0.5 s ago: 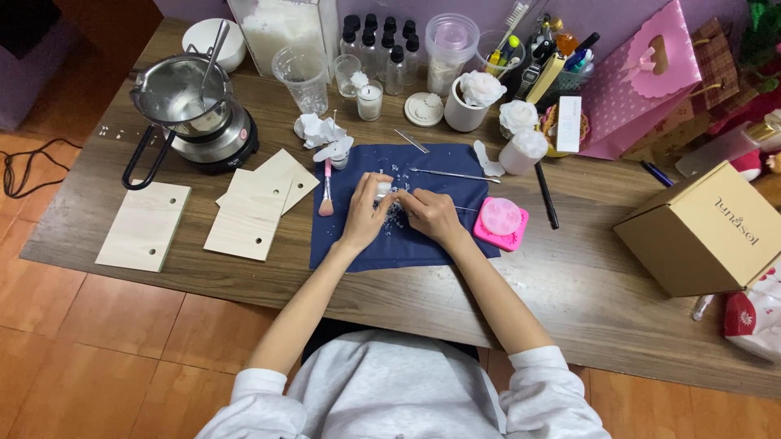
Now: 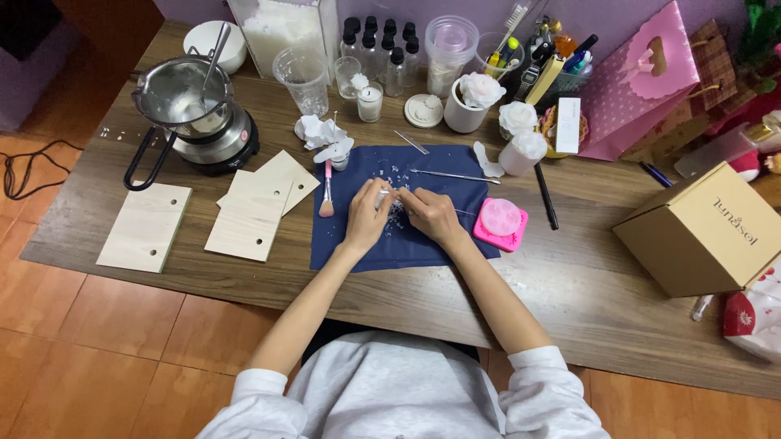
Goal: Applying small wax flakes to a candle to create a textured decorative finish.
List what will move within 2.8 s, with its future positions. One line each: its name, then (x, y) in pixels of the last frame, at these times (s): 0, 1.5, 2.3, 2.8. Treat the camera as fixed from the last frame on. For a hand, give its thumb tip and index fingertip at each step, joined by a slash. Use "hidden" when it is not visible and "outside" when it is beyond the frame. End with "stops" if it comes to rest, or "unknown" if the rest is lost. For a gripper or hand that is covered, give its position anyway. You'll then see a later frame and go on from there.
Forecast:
left hand: (396, 192)/(391, 193) (399, 199)/(386, 168) (398, 195)/(385, 185) (398, 195)/(385, 188)
right hand: (412, 195)/(397, 193) (404, 199)/(400, 202) (401, 200)/(404, 208) (405, 199)/(407, 208)

